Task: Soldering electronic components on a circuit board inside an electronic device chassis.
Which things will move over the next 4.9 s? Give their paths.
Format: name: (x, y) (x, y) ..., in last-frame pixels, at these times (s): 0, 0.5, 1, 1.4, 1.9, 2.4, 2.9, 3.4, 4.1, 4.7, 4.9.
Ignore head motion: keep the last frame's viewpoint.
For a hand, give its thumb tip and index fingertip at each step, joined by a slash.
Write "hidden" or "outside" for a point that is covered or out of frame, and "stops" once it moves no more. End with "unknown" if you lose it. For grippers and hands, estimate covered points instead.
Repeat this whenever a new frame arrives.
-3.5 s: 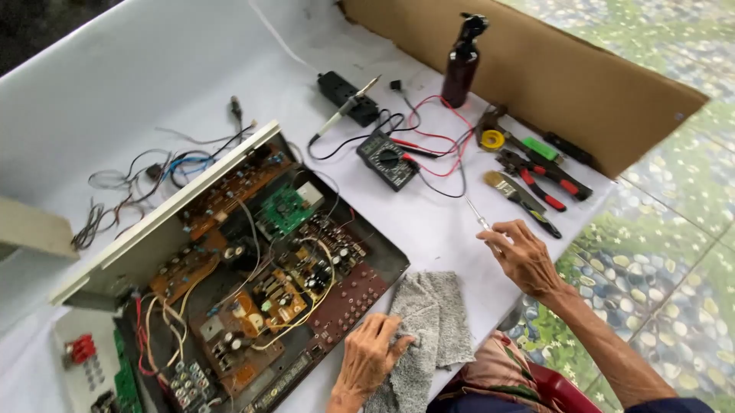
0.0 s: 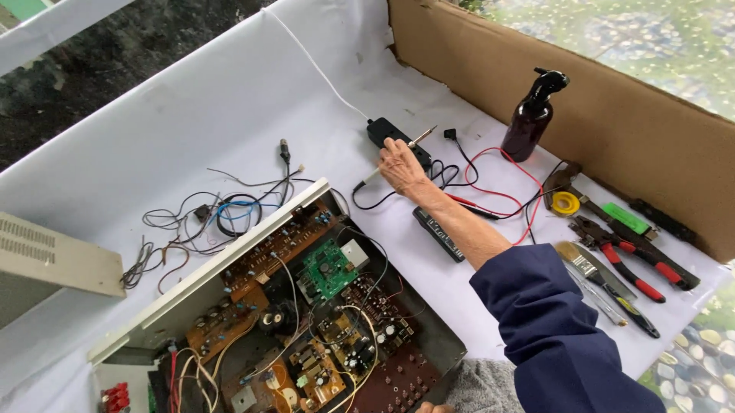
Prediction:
soldering iron with white and grey handle: (388, 164) (420, 138) (392, 177) (380, 210) (365, 235) (363, 237) (361, 216) (345, 219) (346, 234) (358, 230) (359, 229)
right hand: (392, 167)/(390, 168) (420, 135)/(420, 136) (388, 172)/(385, 168) (380, 198)/(378, 191) (370, 223)/(373, 210) (370, 219)/(378, 213) (372, 193)/(372, 195) (355, 203)/(351, 200) (352, 215)/(353, 212) (366, 208)/(367, 212) (366, 208)/(368, 211)

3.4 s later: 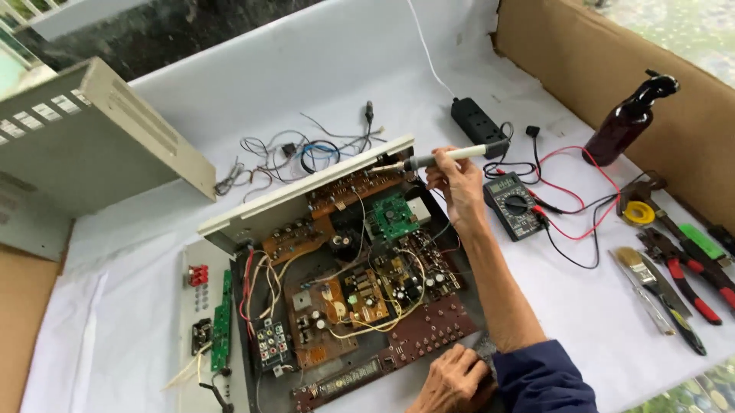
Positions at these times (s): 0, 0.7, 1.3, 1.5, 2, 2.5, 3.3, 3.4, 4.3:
soldering iron with white and grey handle: (438, 158) (436, 171) (449, 170) (449, 170) (449, 169) (449, 170) (444, 172) stops
left hand: (501, 377)/(480, 371) (491, 367)/(484, 369) stops
right hand: (440, 155)/(437, 152) (434, 165)/(435, 164) (448, 163)/(447, 166) (448, 162)/(448, 166) (449, 163)/(449, 166) (447, 163)/(448, 165) stops

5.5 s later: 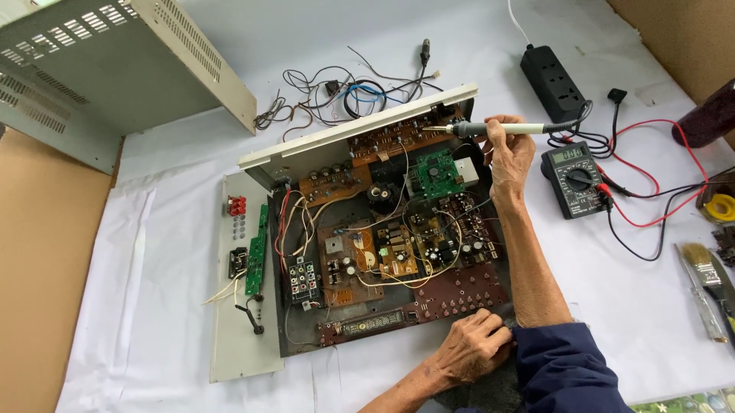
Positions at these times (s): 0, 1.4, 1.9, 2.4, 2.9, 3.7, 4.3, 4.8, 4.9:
soldering iron with white and grey handle: (491, 128) (491, 129) (492, 128) (501, 128) (505, 127) stops
right hand: (491, 121)/(489, 122) (491, 122)/(487, 125) (493, 123)/(488, 124) (502, 122)/(498, 124) (507, 120)/(503, 122) (504, 120)/(500, 123) (513, 119)/(511, 124) stops

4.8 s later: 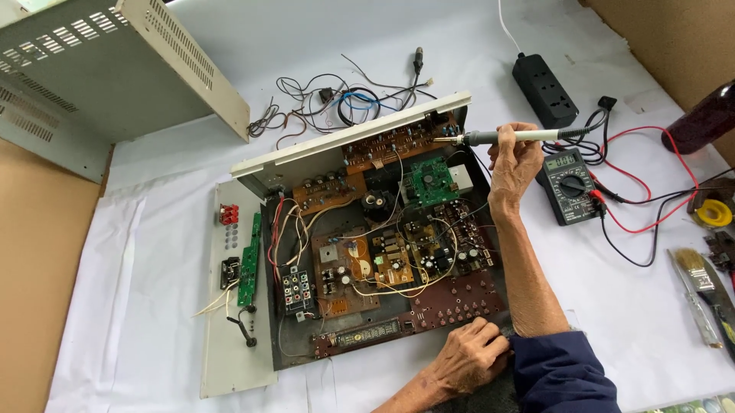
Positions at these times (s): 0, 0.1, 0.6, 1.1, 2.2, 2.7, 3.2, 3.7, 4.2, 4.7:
left hand: (511, 346)/(499, 347) (510, 345)/(499, 347) (509, 344)/(498, 347) (509, 345)/(500, 346) (508, 345)/(498, 347) (510, 345)/(499, 347) (512, 346)/(500, 347) (511, 346)/(495, 351) (490, 340)/(480, 347) (486, 345)/(477, 344)

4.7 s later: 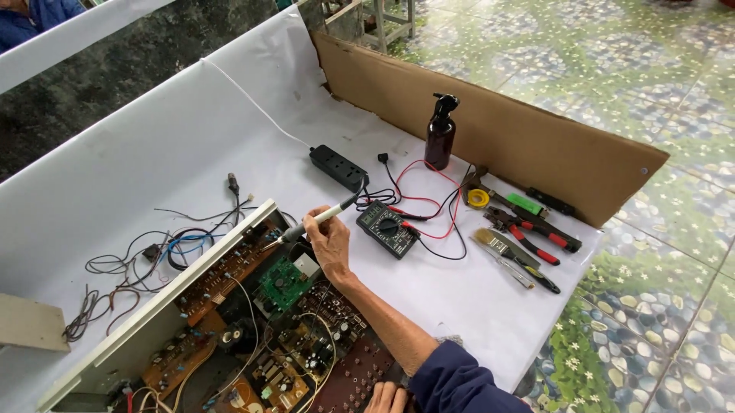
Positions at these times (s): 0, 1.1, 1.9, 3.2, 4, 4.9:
soldering iron with white and grey handle: (310, 224) (303, 227) (307, 224) (299, 229) (285, 238) (290, 233)
right hand: (305, 220)/(306, 222) (302, 218)/(302, 222) (305, 219)/(304, 223) (296, 222)/(294, 227) (278, 235)/(279, 234) (285, 229)/(285, 229)

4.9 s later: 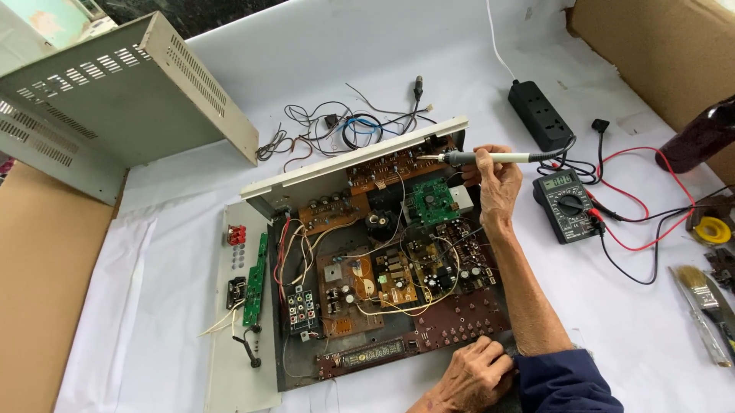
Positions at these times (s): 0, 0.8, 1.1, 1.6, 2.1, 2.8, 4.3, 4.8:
left hand: (517, 365)/(505, 368) (511, 360)/(498, 368) (504, 356)/(496, 370) (501, 359)/(496, 368) (506, 360)/(498, 369) (505, 358)/(499, 368) (514, 365)/(502, 364) (506, 362)/(502, 364)

